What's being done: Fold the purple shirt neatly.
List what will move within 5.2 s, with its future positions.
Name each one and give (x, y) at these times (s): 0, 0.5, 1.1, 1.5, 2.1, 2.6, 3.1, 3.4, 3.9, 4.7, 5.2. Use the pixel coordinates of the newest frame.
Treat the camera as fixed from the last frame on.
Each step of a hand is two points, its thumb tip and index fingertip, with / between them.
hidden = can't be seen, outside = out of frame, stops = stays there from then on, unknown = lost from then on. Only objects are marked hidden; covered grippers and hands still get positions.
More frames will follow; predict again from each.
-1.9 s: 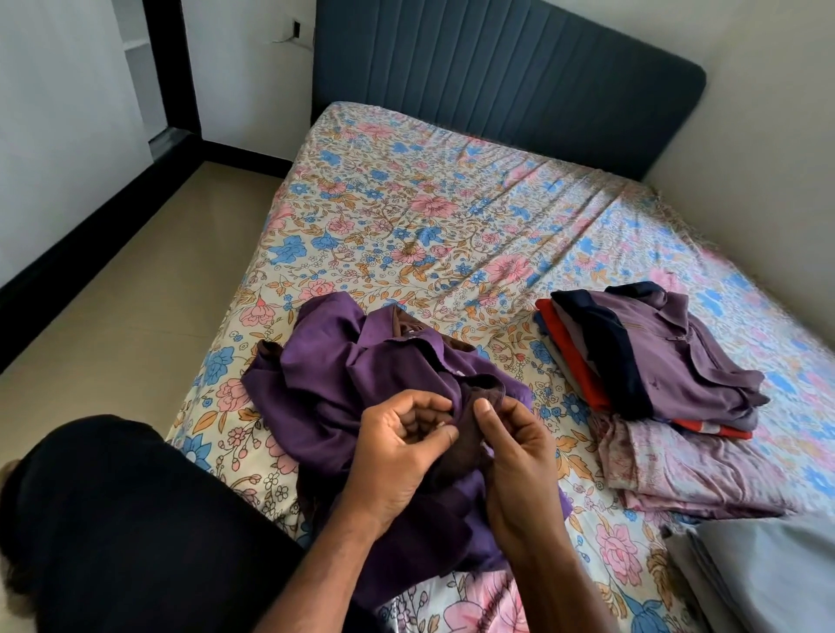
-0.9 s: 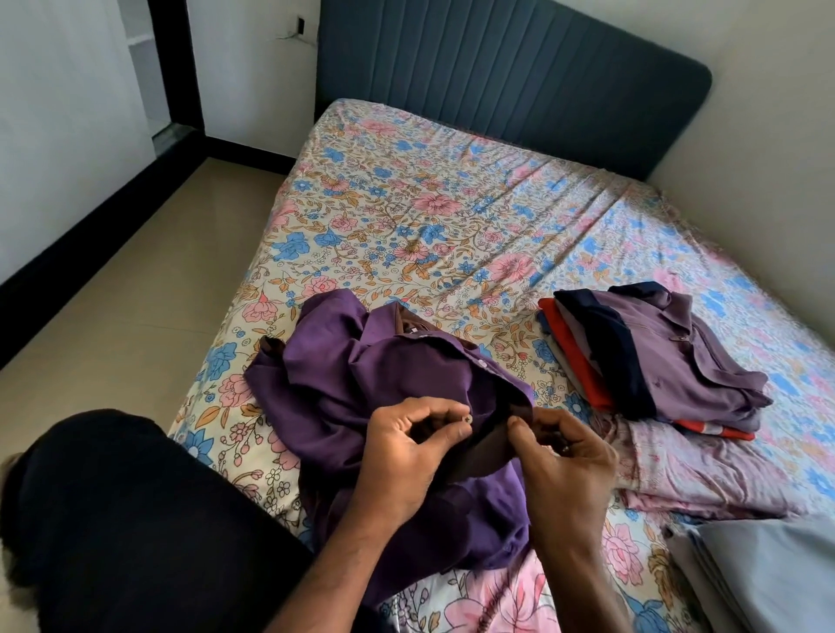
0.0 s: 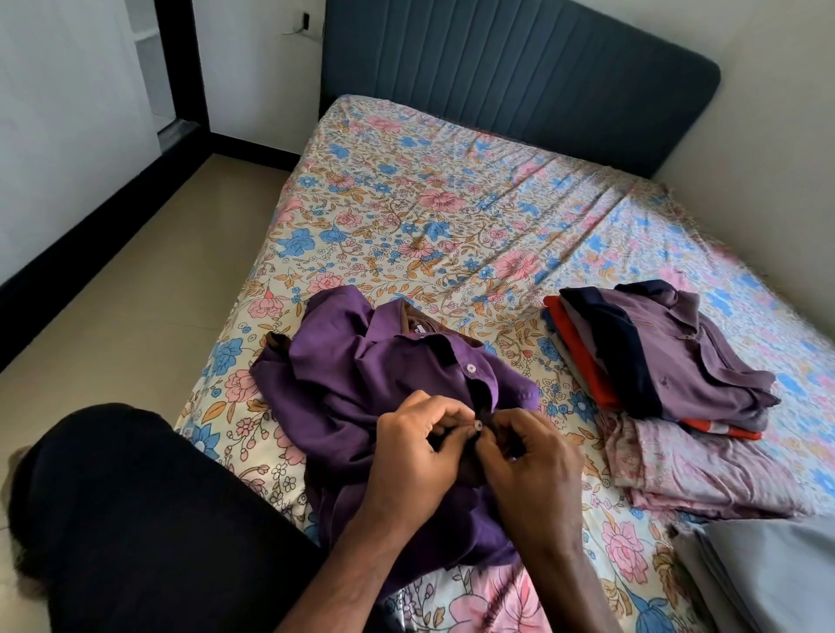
purple button-up shirt: (391, 412) (391, 412) (393, 413) (393, 413) (393, 413) (391, 419) (420, 418) (415, 423) (398, 414) stops
left hand: (467, 424)/(470, 417) (460, 423)/(466, 416) (464, 434)/(455, 411) (466, 439)/(481, 426) (478, 435)/(481, 424) (452, 402)/(456, 395) (457, 261)/(469, 251) (415, 363)/(418, 368) (449, 416)/(439, 404) (466, 412)/(473, 396) (463, 412)/(468, 406)
right hand: (481, 434)/(482, 433) (477, 432)/(474, 429) (465, 433)/(480, 455) (479, 447)/(477, 445) (501, 420)/(491, 417) (472, 420)/(476, 406) (479, 346)/(482, 366) (493, 400)/(486, 400) (493, 411)/(493, 421) (489, 408)/(491, 414) (481, 416)/(485, 417)

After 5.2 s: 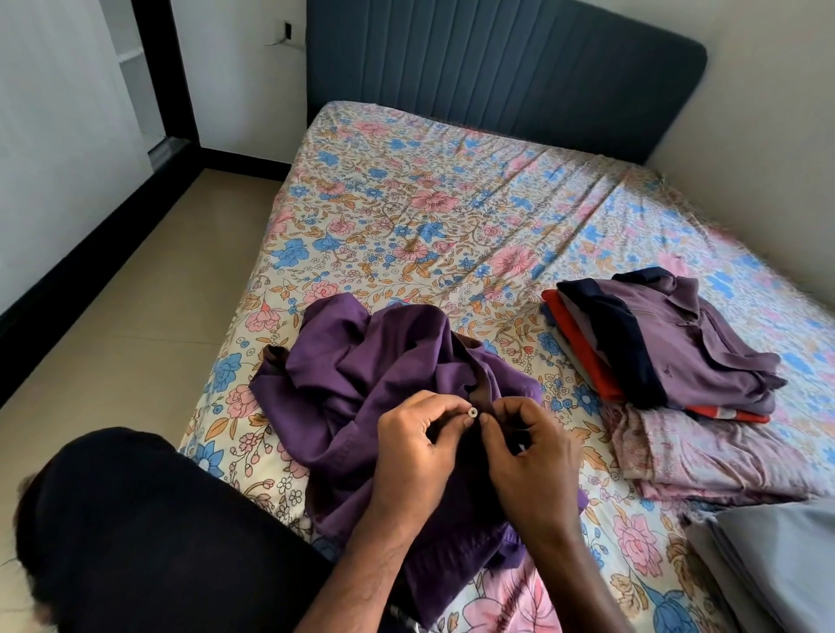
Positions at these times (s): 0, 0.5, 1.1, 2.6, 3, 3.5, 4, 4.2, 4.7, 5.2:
purple button-up shirt: (395, 424) (395, 426) (395, 427) (396, 425) (396, 429) (410, 442) (414, 438) (421, 443) (411, 454) (413, 467)
left hand: (465, 415)/(470, 408) (465, 414)/(468, 408) (454, 421)/(465, 410) (475, 425)/(490, 422) (459, 411)/(474, 423) (378, 372)/(398, 383) (452, 433)/(431, 436) (426, 463)/(435, 426) (384, 410)/(380, 425) (369, 438)/(358, 445)
right hand: (483, 418)/(487, 419) (477, 417)/(477, 413) (461, 422)/(468, 422) (498, 431)/(487, 430) (484, 437)/(492, 433) (540, 447)/(529, 446) (551, 462)/(540, 470) (532, 524)/(520, 521) (413, 441)/(393, 421) (429, 380)/(428, 350)

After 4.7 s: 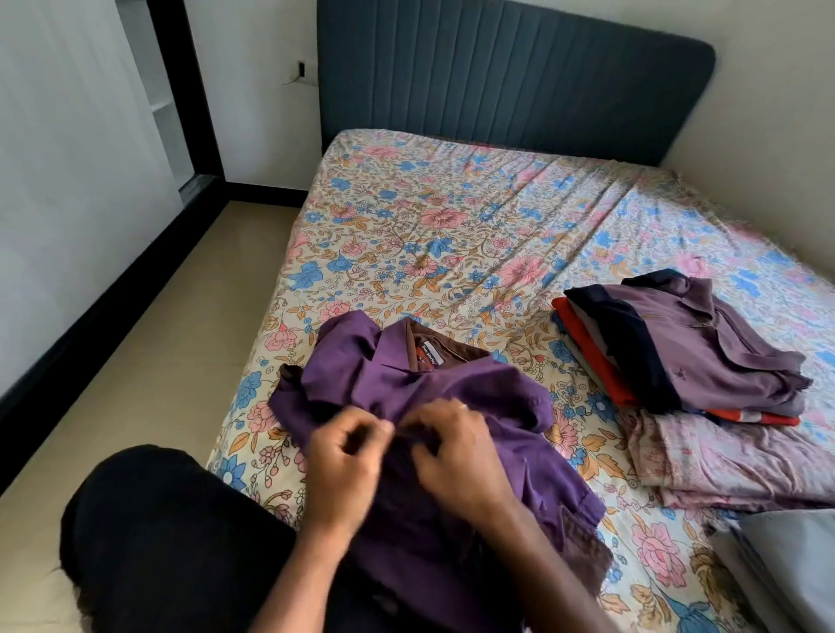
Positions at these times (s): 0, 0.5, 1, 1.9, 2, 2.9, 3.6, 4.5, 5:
purple button-up shirt: (417, 463) (421, 476) (425, 470) (417, 435) (409, 423) (402, 431) (421, 426) (405, 426) (394, 426)
left hand: (389, 421)/(386, 435) (379, 449)/(369, 456) (418, 388)/(437, 367) (342, 246)/(345, 260) (312, 223)/(319, 236) (260, 216)/(262, 228) (291, 229)/(290, 239) (301, 245)/(300, 258) (292, 236)/(298, 246)
right hand: (421, 450)/(401, 432) (433, 391)/(432, 361) (437, 417)/(442, 392) (446, 517)/(454, 453) (477, 498)/(465, 465) (533, 512)/(562, 468) (598, 462)/(609, 512) (516, 498)/(501, 443) (534, 534)/(550, 506)

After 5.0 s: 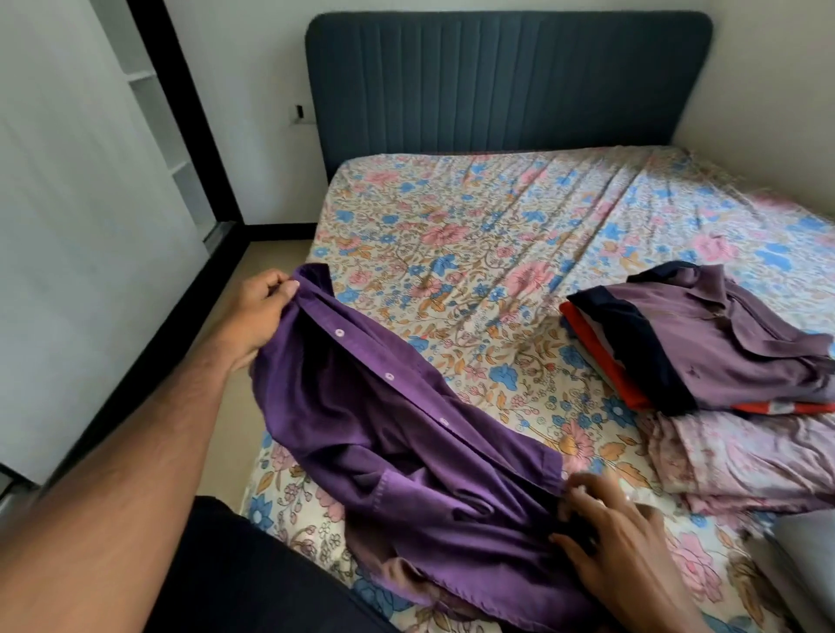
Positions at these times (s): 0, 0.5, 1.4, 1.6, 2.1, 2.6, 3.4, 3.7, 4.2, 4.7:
purple button-up shirt: (404, 457) (374, 425) (419, 469) (432, 491) (430, 480) (431, 480) (424, 490) (427, 489) (462, 513) (407, 470)
left hand: (294, 285)/(301, 293) (310, 306)/(314, 293) (289, 339)/(293, 307) (473, 460)/(476, 450) outside/(570, 553) outside/(587, 591) outside outside (479, 493)/(491, 495) (268, 404)/(253, 380)
right hand: (556, 555)/(568, 525) (424, 461)/(419, 407) (480, 416)/(471, 410) (579, 538)/(579, 514) (648, 521)/(633, 515) (659, 574)/(660, 566) outside outside (574, 523)/(588, 564) (346, 392)/(341, 385)

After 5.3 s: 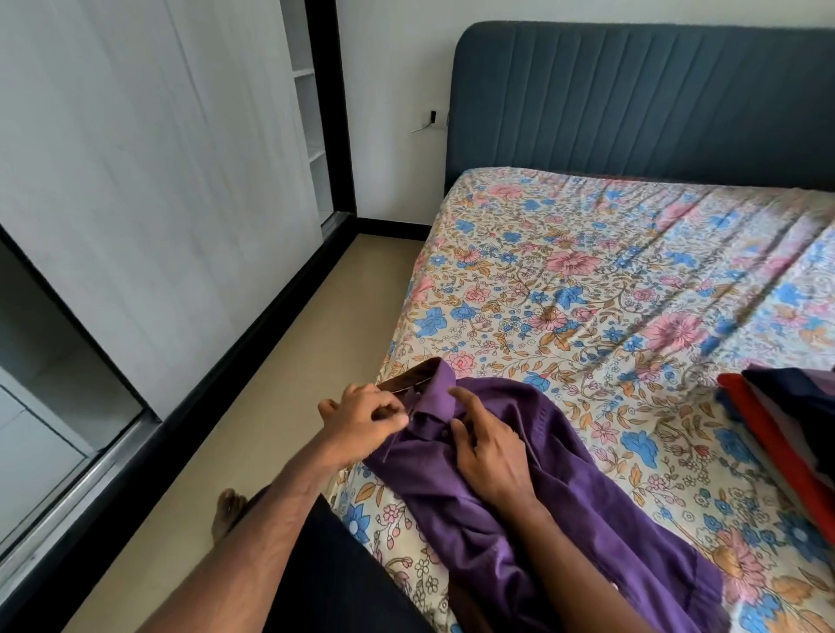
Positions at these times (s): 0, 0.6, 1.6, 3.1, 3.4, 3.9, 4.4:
purple button-up shirt: (522, 509) (528, 516) (506, 421) (532, 283) (498, 273) (498, 303) (526, 238)
left hand: (412, 409)/(399, 420) (394, 410)/(399, 410) (410, 180)/(385, 219) outside/(532, 9) (540, 0)/outside (376, 50)/(396, 36) outside
right hand: (453, 419)/(450, 389) (464, 406)/(453, 401) (597, 389)/(594, 373) (578, 151)/(569, 125) (548, 56)/outside (589, 98)/(567, 61) outside/(679, 30)

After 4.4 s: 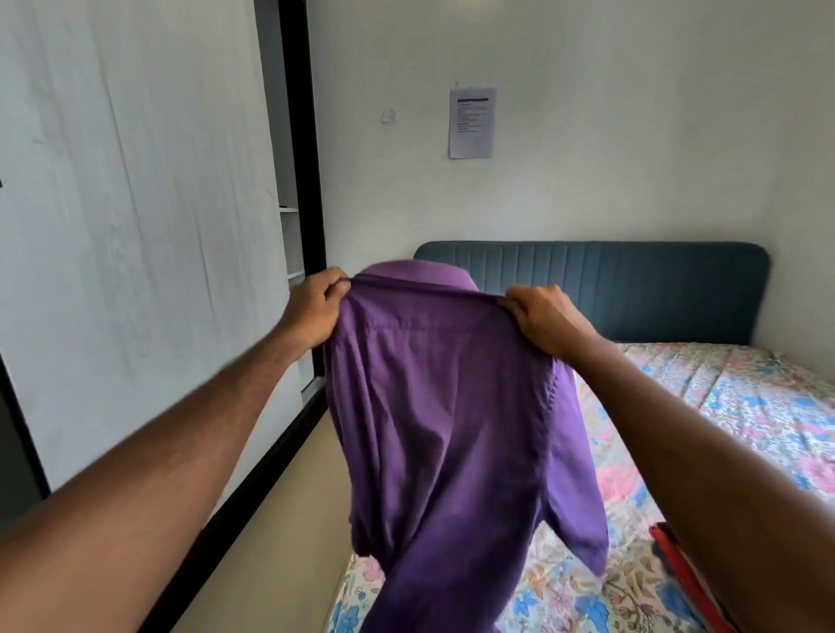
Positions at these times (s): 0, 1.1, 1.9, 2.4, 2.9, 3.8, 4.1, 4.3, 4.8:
purple button-up shirt: (450, 437) (469, 349) (499, 398) (495, 548) (501, 557) (513, 589) (506, 579) (507, 579) (503, 591)
left hand: (343, 282)/(348, 293) (255, 44)/(254, 89) (330, 144)/(352, 161) (395, 439)/(406, 436) (409, 445)/(413, 448) (601, 575)/(588, 517) (639, 628)/(614, 526) outside/(616, 532) outside/(611, 534)
right hand: (504, 299)/(516, 315) (746, 49)/(741, 70) (770, 64)/(775, 77) (584, 441)/(579, 430) (570, 452)/(566, 448) (652, 521)/(673, 525) (650, 444)/(666, 447) (655, 471)/(664, 453) (661, 507)/(675, 520)

